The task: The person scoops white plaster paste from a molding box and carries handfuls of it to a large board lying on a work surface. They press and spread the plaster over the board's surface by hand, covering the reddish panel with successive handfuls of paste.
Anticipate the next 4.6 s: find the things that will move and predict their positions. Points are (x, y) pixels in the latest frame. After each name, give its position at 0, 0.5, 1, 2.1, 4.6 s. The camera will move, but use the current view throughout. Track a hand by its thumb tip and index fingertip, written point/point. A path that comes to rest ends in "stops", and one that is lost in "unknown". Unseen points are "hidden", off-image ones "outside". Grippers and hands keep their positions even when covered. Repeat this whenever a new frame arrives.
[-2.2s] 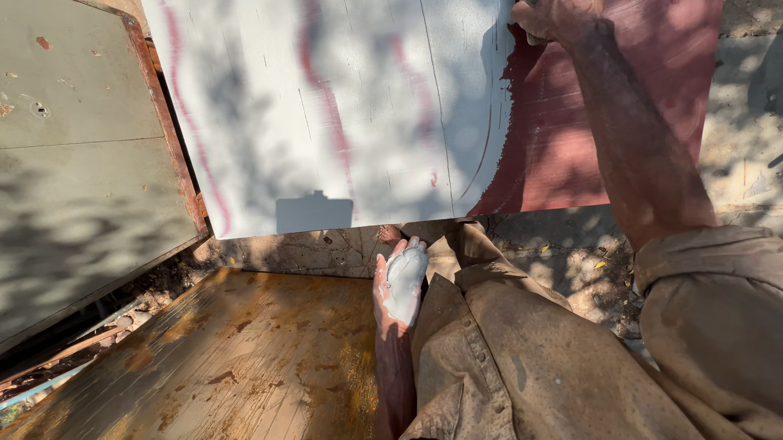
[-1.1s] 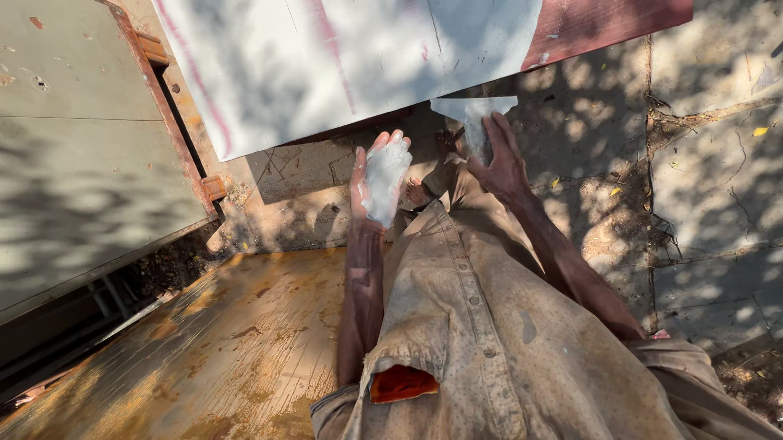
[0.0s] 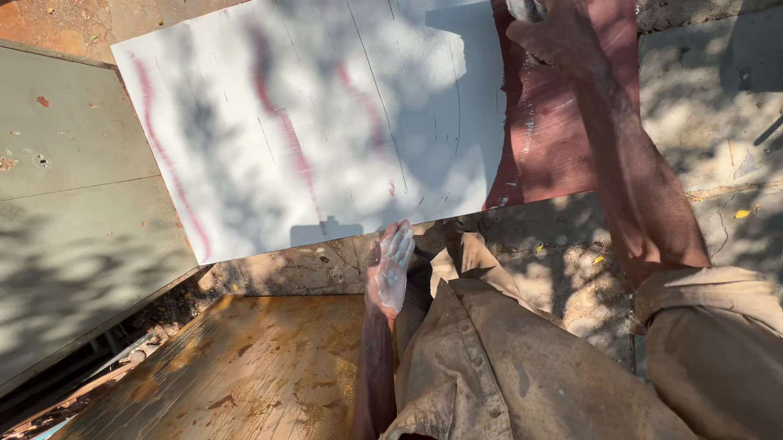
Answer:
wide plaster-coated putty scraper: (524, 9) (522, 10) (521, 11) (425, 283) (411, 78)
left hand: (376, 247)/(395, 223) (391, 254)/(413, 235) (390, 249)/(411, 229) (391, 210)/(431, 201) (359, 287)/(386, 264)

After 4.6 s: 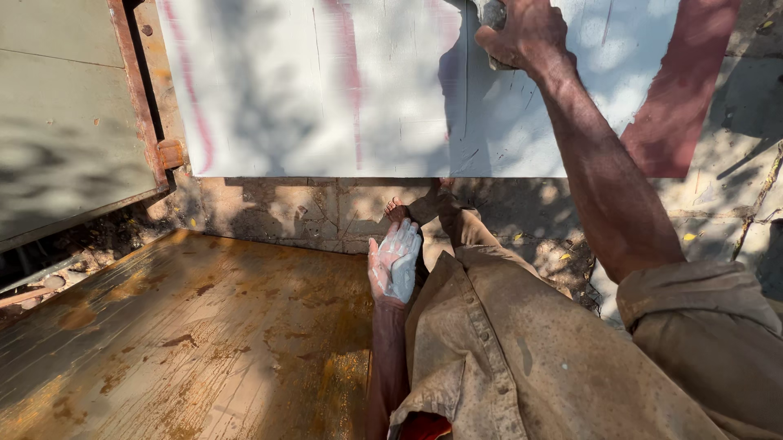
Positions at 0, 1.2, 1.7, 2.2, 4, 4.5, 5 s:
wide plaster-coated putty scraper: (492, 15) (502, 219) (568, 236) (497, 289) hidden (659, 27) (573, 184)
left hand: (369, 238)/(398, 220) (357, 182)/(422, 136) (386, 181)/(460, 156) (497, 192)/(543, 153) (446, 211)/(466, 193) (449, 204)/(472, 183) (437, 218)/(464, 203)
right hand: (483, 38)/(498, 1) (510, 266)/(514, 217) (582, 260)/(554, 233) (524, 287)/(470, 271) unknown

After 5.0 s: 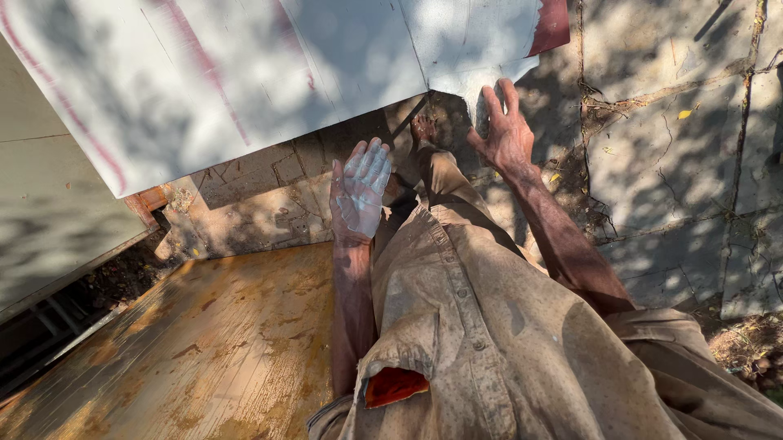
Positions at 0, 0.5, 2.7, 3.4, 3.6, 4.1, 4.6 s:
wide plaster-coated putty scraper: (478, 88) (418, 136) outside (538, 116) (443, 124) (422, 105) (507, 110)
left hand: (335, 163)/(366, 142) (365, 88)/(416, 68) (332, 193)/(361, 167) (434, 88)/(479, 73) (382, 91)/(434, 59) (234, 137)/(271, 71) (284, 112)/(342, 69)
right hand: (474, 133)/(490, 86) (434, 198)/(430, 146) outside (556, 153)/(521, 110) (479, 181)/(466, 125) (446, 145)/(429, 92) (529, 122)/(500, 118)

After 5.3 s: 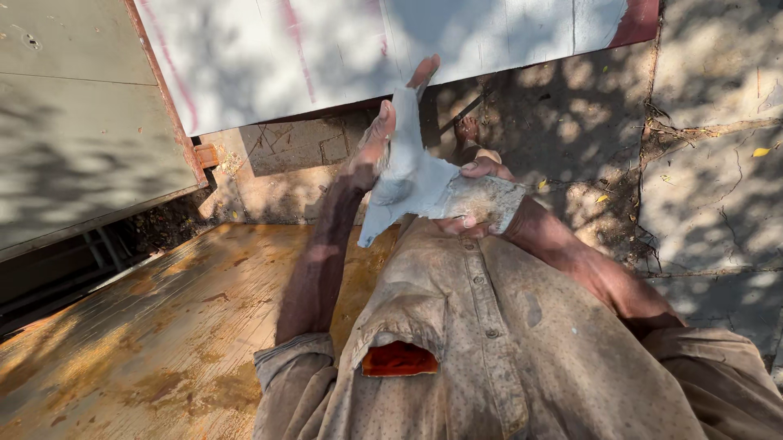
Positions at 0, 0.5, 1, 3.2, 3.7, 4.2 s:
wide plaster-coated putty scraper: (440, 192) (429, 218) (430, 140) outside outside outside
left hand: (377, 103)/(418, 86) (275, 121)/(349, 95) (346, 98)/(411, 71) (423, 110)/(453, 98) (424, 102)/(455, 89) (434, 102)/(465, 87)
right hand: (465, 166)/(424, 186) (472, 188)/(427, 215) (443, 198)/(443, 141) outside unknown

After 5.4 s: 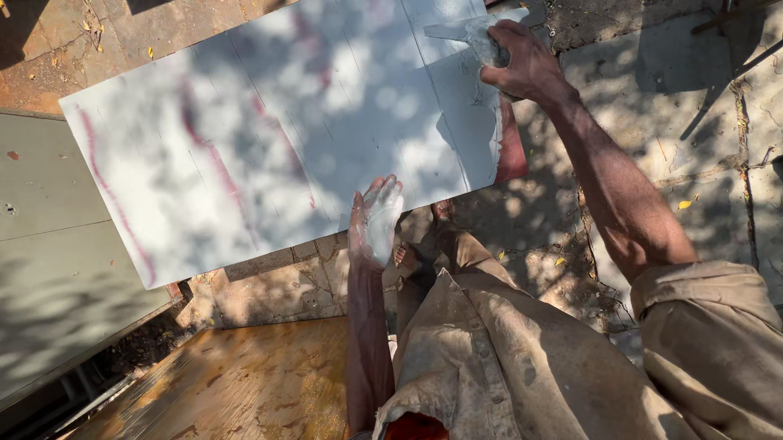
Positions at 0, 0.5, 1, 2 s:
wide plaster-coated putty scraper: (483, 40) (492, 66) (485, 108) (469, 205)
left hand: (354, 196)/(383, 178) (378, 225)/(403, 210) (375, 226)/(391, 193) (416, 159)/(466, 138)

